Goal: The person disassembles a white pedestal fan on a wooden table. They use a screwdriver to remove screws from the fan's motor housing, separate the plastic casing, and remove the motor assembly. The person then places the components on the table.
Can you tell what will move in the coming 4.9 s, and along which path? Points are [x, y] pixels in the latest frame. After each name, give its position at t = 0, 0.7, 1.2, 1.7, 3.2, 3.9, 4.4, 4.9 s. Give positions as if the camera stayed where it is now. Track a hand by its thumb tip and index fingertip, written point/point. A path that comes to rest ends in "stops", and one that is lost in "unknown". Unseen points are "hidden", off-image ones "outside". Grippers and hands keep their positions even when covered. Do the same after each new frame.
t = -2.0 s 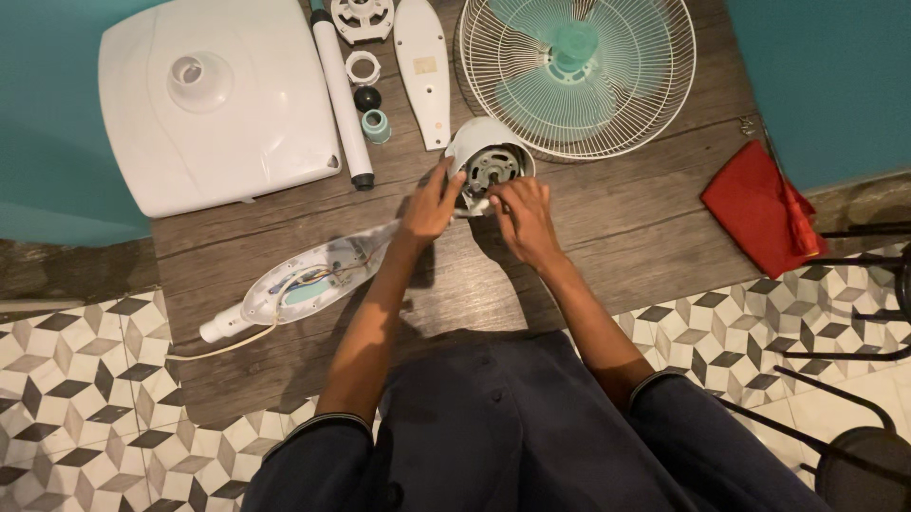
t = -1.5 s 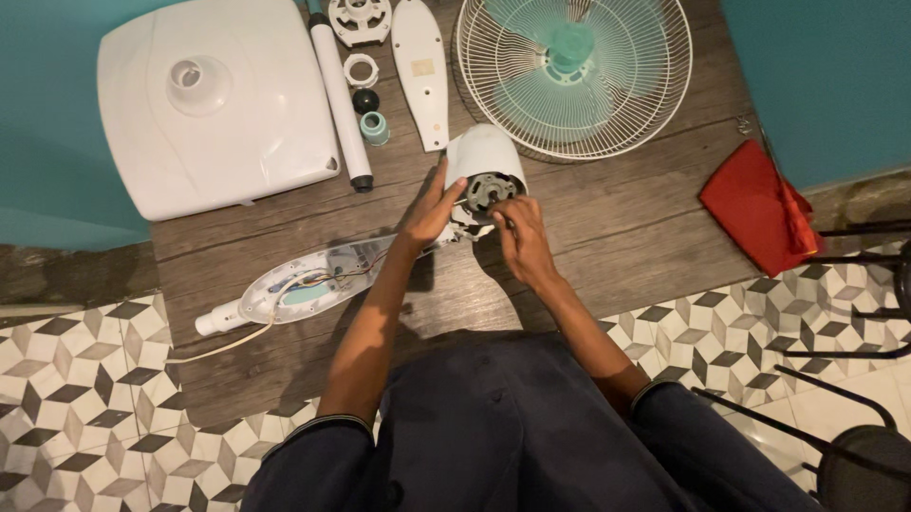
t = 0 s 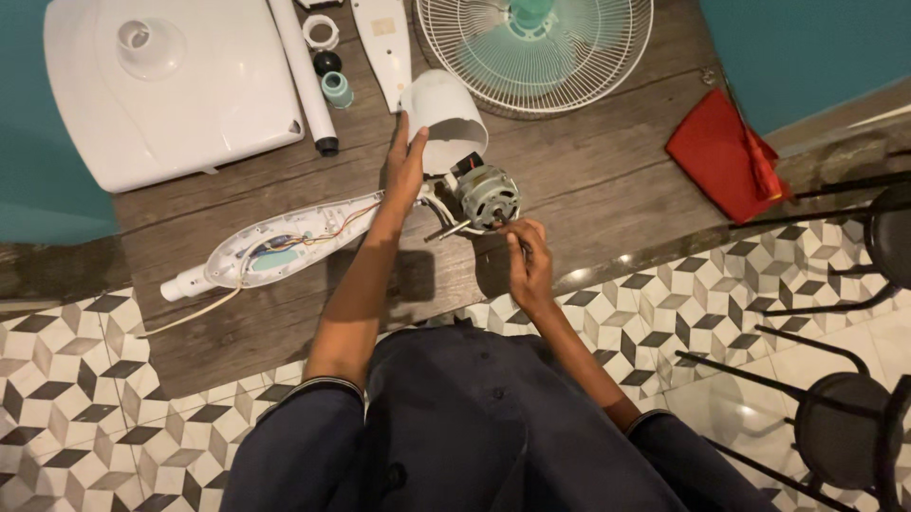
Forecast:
white vented motor cover: [446, 119] [448, 125] [444, 123] [449, 119] [486, 93] [466, 93] [446, 102] [439, 118]
left hand: [425, 130]/[404, 110] [428, 135]/[406, 114] [424, 137]/[403, 119] [429, 137]/[408, 115] [473, 140]/[449, 97] [461, 137]/[423, 111] [467, 164]/[402, 127] [464, 179]/[396, 149]
right hand: [509, 236]/[502, 233] [500, 256]/[496, 246] [494, 264]/[481, 238] [508, 265]/[499, 230] [535, 120]/[519, 107] [513, 116]/[495, 103] [491, 123]/[487, 105] [484, 131]/[473, 103]

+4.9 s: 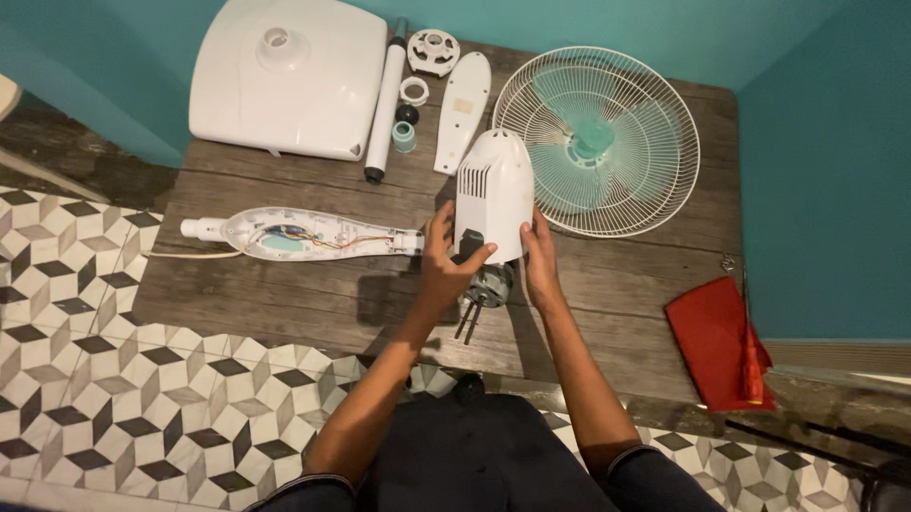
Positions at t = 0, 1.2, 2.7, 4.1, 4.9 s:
white vented motor cover: [494, 195] [472, 176] [425, 163] [414, 164] [414, 164]
grey metal fan motor: [488, 284] [488, 284] [488, 284] [488, 284] [504, 265]
white fan neck housing with cord: [299, 235] [299, 235] [299, 235] [314, 233] [330, 245]
left hand: [492, 248]/[450, 202] [452, 225]/[444, 165] [405, 190]/[393, 141] [416, 228]/[411, 202] [417, 262]/[421, 229]
right hand: [524, 219]/[527, 198] [460, 194]/[503, 175] [428, 189]/[455, 164] [423, 225]/[436, 208] [452, 278]/[460, 249]

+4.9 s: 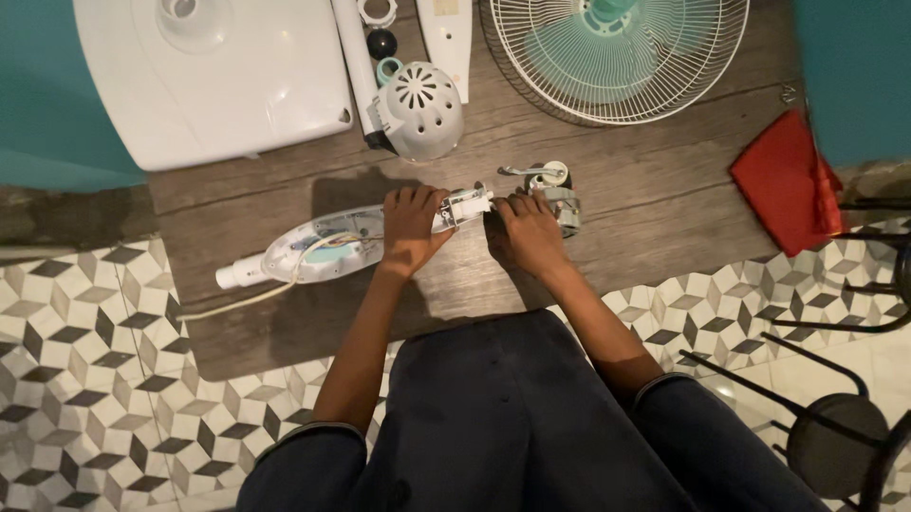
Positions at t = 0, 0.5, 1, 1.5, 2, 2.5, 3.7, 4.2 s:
grey metal fan motor: [555, 208] [560, 214] [604, 230] [617, 221] [640, 214] [644, 213] [589, 232] [589, 232]
white fan neck housing with cord: [347, 242] [370, 246] [407, 239] [425, 241] [437, 230] [438, 228] [433, 233] [444, 234]
left hand: [453, 230]/[446, 192] [482, 237]/[475, 198] [520, 233]/[517, 197] [534, 229]/[530, 190] [546, 226]/[541, 183] [515, 238]/[500, 191] [382, 298]/[344, 265] [321, 302]/[291, 276]
right hand: [495, 234]/[496, 199] [532, 242]/[525, 205] [576, 251]/[589, 196] [591, 242]/[597, 193] [606, 233]/[618, 185] [592, 233]/[609, 196] [407, 284]/[398, 252] [321, 297]/[299, 275]

